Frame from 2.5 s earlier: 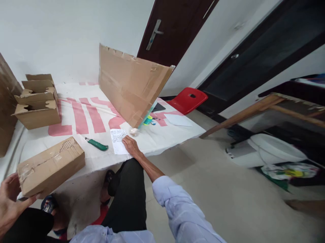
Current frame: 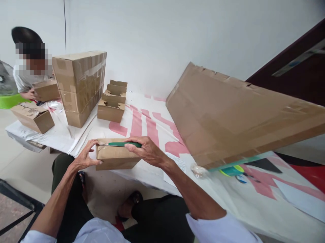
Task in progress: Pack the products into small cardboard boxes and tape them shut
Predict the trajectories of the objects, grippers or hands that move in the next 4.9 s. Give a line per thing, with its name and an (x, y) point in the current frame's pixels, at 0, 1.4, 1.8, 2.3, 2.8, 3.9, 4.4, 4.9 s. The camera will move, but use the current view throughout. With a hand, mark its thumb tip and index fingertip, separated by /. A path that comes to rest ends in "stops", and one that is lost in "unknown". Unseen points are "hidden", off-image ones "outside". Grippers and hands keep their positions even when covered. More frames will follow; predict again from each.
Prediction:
green utility knife: (122, 144) (145, 153) (146, 153) (148, 155) stops
left hand: (101, 162)/(101, 143) (100, 162)/(102, 138) (99, 161)/(101, 136) (100, 161)/(102, 136) (101, 162)/(103, 138) (104, 166)/(102, 137) (105, 167)/(104, 138) (105, 168)/(104, 138)
right hand: (126, 145)/(122, 146) (148, 151)/(145, 149) (129, 136)/(127, 128) (123, 138)/(123, 139) (124, 172)/(125, 170) (112, 158)/(115, 152) (124, 157)/(120, 155) unknown

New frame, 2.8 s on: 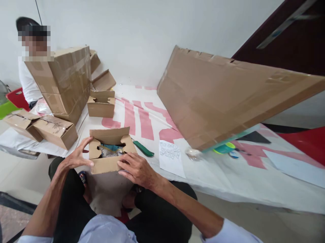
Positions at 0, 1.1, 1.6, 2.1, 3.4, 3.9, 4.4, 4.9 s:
small cardboard box: (111, 151) (113, 152) (114, 151) (114, 152) (118, 152) stops
white and blue snack packet: (111, 150) (106, 150) (108, 152) hidden (115, 117) (110, 121) (112, 96) (112, 93)
left hand: (94, 163)/(94, 138) (98, 166)/(93, 137) (99, 166)/(95, 137) (99, 168)/(96, 138) (101, 123)/(98, 115) (103, 122)/(101, 122) (95, 102)/(96, 98) (95, 98)/(95, 94)
right hand: (118, 169)/(119, 167) (107, 156)/(109, 150) (119, 154)/(115, 152) unknown

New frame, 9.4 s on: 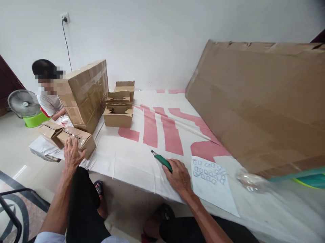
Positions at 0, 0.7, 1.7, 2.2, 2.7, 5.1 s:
small cardboard box with black markings: (77, 141) (108, 152) (132, 161) (133, 161) (129, 160) (120, 152)
green utility knife: (162, 161) (163, 160) (169, 161) (173, 162) stops
left hand: (86, 149)/(79, 138) (96, 150)/(91, 144) (118, 180)/(113, 148) (125, 181)/(120, 151) (132, 181)/(127, 150) (112, 161)/(107, 141)
right hand: (165, 165)/(164, 161) (165, 165)/(164, 160) (165, 162)/(160, 159) (156, 157)/(155, 152) (129, 160)/(128, 159) (231, 176)/(225, 178)

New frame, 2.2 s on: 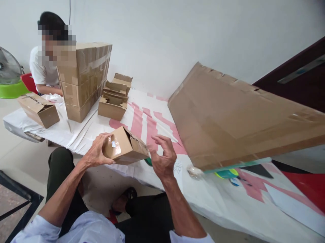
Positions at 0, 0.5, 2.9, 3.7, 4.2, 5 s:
small cardboard box with black markings: (125, 146) (122, 145) (106, 138) (105, 138) (106, 139) (113, 147)
left hand: (114, 163)/(114, 136) (120, 164)/(120, 136) (103, 145)/(103, 125) (99, 145)/(97, 128) (100, 146)/(96, 128) (98, 152)/(98, 137)
right hand: (146, 145)/(145, 141) (121, 145)/(121, 144) (185, 166)/(181, 167) (182, 166)/(177, 166) (184, 168)/(179, 167) (139, 150)/(136, 145)

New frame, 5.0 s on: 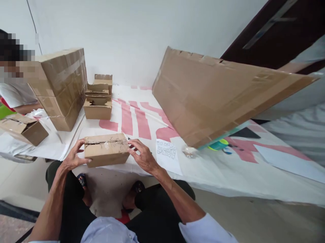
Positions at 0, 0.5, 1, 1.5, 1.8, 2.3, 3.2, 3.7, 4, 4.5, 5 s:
green utility knife: (133, 146) (140, 143) (109, 139) (104, 139) (126, 133) (142, 142) (144, 153) stops
red snack packet: hidden hidden hidden hidden hidden hidden (109, 154) (109, 154) (107, 154) (112, 151) (113, 135)
left hand: (91, 160)/(88, 144) (92, 162)/(90, 145) (93, 163)/(91, 144) (93, 162)/(91, 143) (93, 160)/(91, 143) (93, 160)/(91, 139) (92, 167)/(90, 135) (94, 169)/(91, 138) (94, 170)/(90, 139) (94, 170)/(90, 138) (102, 145)/(102, 128)
right hand: (130, 147)/(127, 143) (146, 147)/(143, 148) (108, 141)/(107, 140) (105, 139)/(107, 139) (124, 134)/(127, 134) (145, 143)/(142, 141) (127, 166)/(126, 171) (117, 156)/(117, 159) (116, 154)/(115, 154) (116, 143)/(116, 147) (122, 122)/(125, 124)

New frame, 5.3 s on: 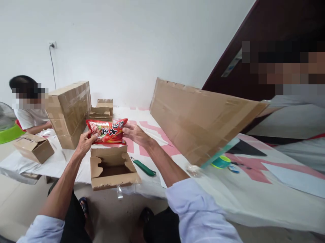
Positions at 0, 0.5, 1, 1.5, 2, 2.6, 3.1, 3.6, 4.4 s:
small cardboard box with black markings: (113, 167) (113, 167) (113, 167) (113, 167) (113, 167) (113, 167) (113, 167) (113, 167) (118, 158)
red snack packet: (107, 132) (107, 138) (108, 137) (109, 139) (109, 122) (109, 122) (108, 142) hidden hidden
left hand: (100, 133)/(99, 132) (103, 143)/(100, 142) (104, 144)/(105, 145) (103, 149)/(104, 147) (104, 134)/(105, 132) (103, 135)/(104, 132) (107, 150)/(106, 148) unknown
right hand: (121, 129)/(117, 127) (113, 138)/(117, 137) (110, 139)/(109, 137) (117, 146)/(115, 142) (115, 123)/(114, 120) (114, 125)/(113, 121) unknown

